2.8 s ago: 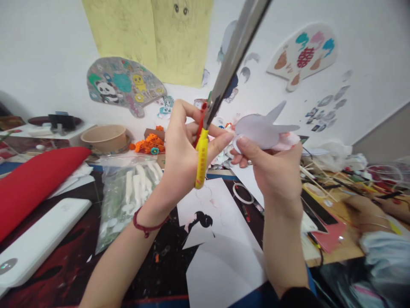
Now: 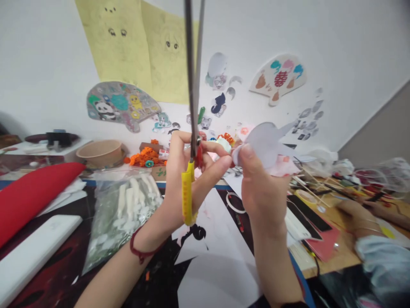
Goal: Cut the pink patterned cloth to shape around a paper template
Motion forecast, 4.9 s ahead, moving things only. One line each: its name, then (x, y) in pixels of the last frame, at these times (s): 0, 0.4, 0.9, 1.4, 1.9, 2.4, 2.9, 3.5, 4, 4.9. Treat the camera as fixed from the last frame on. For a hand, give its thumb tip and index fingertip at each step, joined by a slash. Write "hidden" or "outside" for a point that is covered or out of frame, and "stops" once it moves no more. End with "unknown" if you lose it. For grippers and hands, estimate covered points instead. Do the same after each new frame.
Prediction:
large scissors with yellow and red handles: (194, 133) (192, 133) (195, 137) (198, 140) (196, 137) (225, 152) (238, 162) (238, 161) (238, 162) (240, 164)
pink patterned cloth with white paper template: (269, 149) (249, 150) (246, 151) (247, 150) (248, 151) (306, 149) (318, 156) (318, 156) (323, 157) (334, 160)
left hand: (235, 159)/(205, 151) (230, 157)/(190, 150) (232, 160)/(191, 150) (231, 164)/(193, 149) (229, 154)/(192, 147) (236, 165)/(215, 156) (245, 175)/(219, 166) (250, 174)/(220, 166) (249, 173)/(220, 165) (241, 175)/(222, 167)
right hand: (239, 145)/(251, 144) (223, 148)/(230, 152) (219, 151)/(228, 150) (220, 151)/(228, 156) (220, 152)/(227, 153) (268, 137)/(265, 150) (277, 143)/(271, 154) (276, 141)/(272, 155) (280, 143)/(283, 148) (278, 145)/(295, 149)

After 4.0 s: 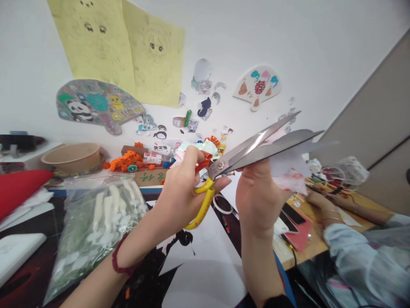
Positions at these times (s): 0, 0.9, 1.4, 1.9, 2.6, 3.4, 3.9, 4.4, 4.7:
large scissors with yellow and red handles: (220, 166) (222, 168) (215, 161) (218, 165) (218, 166) (218, 167) (217, 167) (210, 159) (207, 165)
pink patterned cloth with white paper template: (288, 160) (297, 162) (297, 160) (295, 163) (297, 162) (297, 162) (298, 161) (297, 157) (300, 159)
left hand: (229, 176)/(203, 169) (223, 178)/(205, 171) (220, 179)/(200, 164) (220, 180)/(199, 166) (222, 181)/(201, 170) (220, 178)/(202, 169) (217, 183)/(195, 169) (212, 177)/(192, 167) (203, 185)/(186, 172)
right hand: (254, 148)/(257, 153) (253, 149)/(267, 153) (251, 151)/(256, 150) (249, 150)/(253, 153) (248, 150)/(256, 148) (250, 151)/(251, 155) (252, 150)/(256, 151) (256, 147)/(260, 155) (254, 152)/(261, 150)

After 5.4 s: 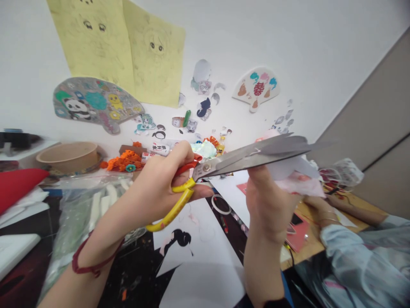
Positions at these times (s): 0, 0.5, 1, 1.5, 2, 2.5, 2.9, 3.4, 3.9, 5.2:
large scissors with yellow and red handles: (208, 168) (208, 168) (209, 167) (208, 167) (181, 135) (174, 133) (169, 133) (168, 132) hidden (216, 165)
pink patterned cloth with white paper template: (291, 165) (291, 165) (292, 166) (292, 166) (247, 163) (222, 163) (220, 162) (222, 161) (281, 159) (284, 161)
left hand: (211, 186)/(184, 174) (212, 187)/(186, 175) (209, 185)/(188, 169) (211, 187)/(186, 166) (211, 160)/(186, 155) (203, 163)/(171, 147) (203, 161)/(167, 150) (208, 154)/(167, 147) unknown
right hand: (240, 157)/(249, 151) (241, 156)/(246, 155) (245, 157)/(249, 153) (248, 157)/(254, 152) (214, 167)/(223, 164) (197, 174)/(202, 171) (195, 172)/(200, 165) (198, 167)/(204, 165) (240, 150)/(244, 164) (251, 149)/(262, 146)

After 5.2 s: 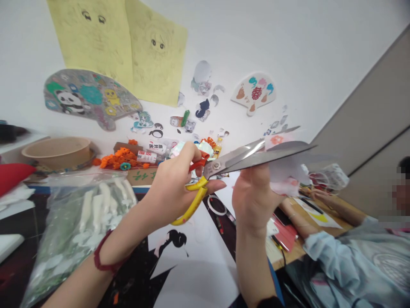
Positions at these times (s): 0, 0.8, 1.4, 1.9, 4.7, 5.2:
pink patterned cloth with white paper template: (284, 164) (288, 165) (296, 168) (300, 170) (301, 173) (303, 174)
left hand: (222, 179)/(197, 168) (221, 179)/(200, 168) (221, 182)/(196, 170) (220, 186)/(192, 175) (210, 187)/(193, 174) (206, 189)/(190, 174)
right hand: (254, 152)/(263, 149) (254, 153)/(259, 149) (253, 158)/(255, 156) (252, 162)/(261, 156) (254, 165)/(272, 160) (255, 167)/(270, 166)

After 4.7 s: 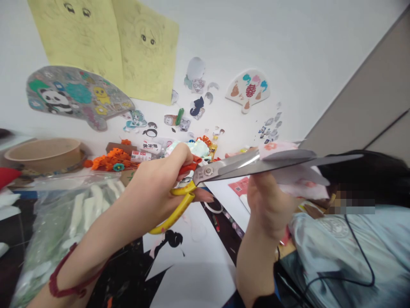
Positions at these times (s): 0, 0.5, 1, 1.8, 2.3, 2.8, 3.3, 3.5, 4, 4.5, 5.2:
large scissors with yellow and red handles: (208, 172) (206, 173) (207, 175) (208, 175) (208, 176) (208, 175) (208, 175) (206, 173) (194, 153) (173, 140) (176, 144)
pink patterned cloth with white paper template: (290, 170) (292, 171) (295, 172) (297, 172) (296, 172) (295, 171) (296, 172) (297, 171) (279, 164) (231, 168) (233, 164)
left hand: (203, 186)/(185, 174) (198, 188)/(182, 174) (202, 191)/(183, 177) (201, 189)/(183, 177) (203, 186)/(185, 179) (208, 188)/(183, 179) (199, 188)/(183, 177) (196, 190)/(185, 169) (202, 170)/(186, 166) (211, 178)/(183, 163) (208, 173)/(178, 159)
right hand: (245, 163)/(262, 158) (247, 165)/(260, 164) (248, 167)/(260, 166) (247, 168)/(258, 167) (248, 169)/(282, 155) (249, 168)/(277, 155) (250, 167)/(274, 156) (251, 167)/(261, 166) (240, 165)/(249, 168) (205, 180)/(210, 176) (209, 173)/(215, 170)

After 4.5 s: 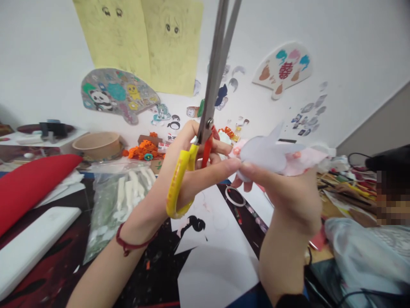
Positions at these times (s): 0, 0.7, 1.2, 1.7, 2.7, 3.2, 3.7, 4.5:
large scissors with yellow and red handles: (206, 126) (207, 131) (195, 128) (187, 127) (193, 124) (188, 122) (194, 118) (195, 121)
pink patterned cloth with white paper template: (270, 156) (271, 153) (264, 154) (237, 152) (220, 179) (220, 167) (216, 168) (223, 167)
left hand: (246, 166)/(215, 150) (241, 162)/(208, 146) (231, 151)/(197, 133) (224, 153)/(196, 135) (223, 163)/(202, 141) (217, 152)/(190, 138) (223, 152)/(189, 135) (225, 155)/(190, 136)
right hand: (237, 168)/(243, 165) (241, 162)/(248, 159) (238, 165)/(242, 171) (222, 152)/(224, 158) (212, 151)/(203, 159) (204, 152)/(190, 163) (222, 149)/(222, 151) (225, 143)/(226, 148)

